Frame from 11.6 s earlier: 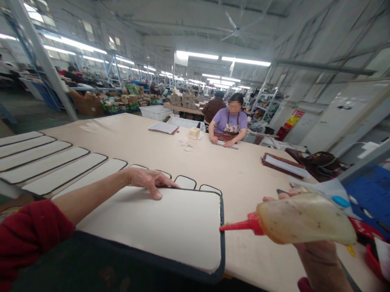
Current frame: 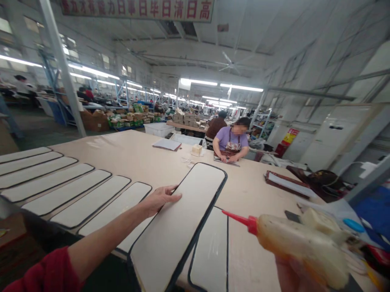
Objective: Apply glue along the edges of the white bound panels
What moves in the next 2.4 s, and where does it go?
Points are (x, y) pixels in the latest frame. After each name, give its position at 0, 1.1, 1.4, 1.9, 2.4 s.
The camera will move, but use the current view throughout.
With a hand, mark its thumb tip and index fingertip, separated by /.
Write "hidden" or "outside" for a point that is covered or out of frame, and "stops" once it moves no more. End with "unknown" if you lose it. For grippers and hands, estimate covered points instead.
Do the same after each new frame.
white panel with black binding: (180, 225) (180, 225) (186, 229) (190, 234) (190, 234)
glue squeeze bottle with red nozzle: (297, 246) (262, 225) (254, 220) (251, 233) (247, 222)
left hand: (187, 198)/(186, 189) (186, 200)/(186, 191) (191, 202)/(189, 190) (187, 211)/(192, 193) (186, 213)/(191, 195)

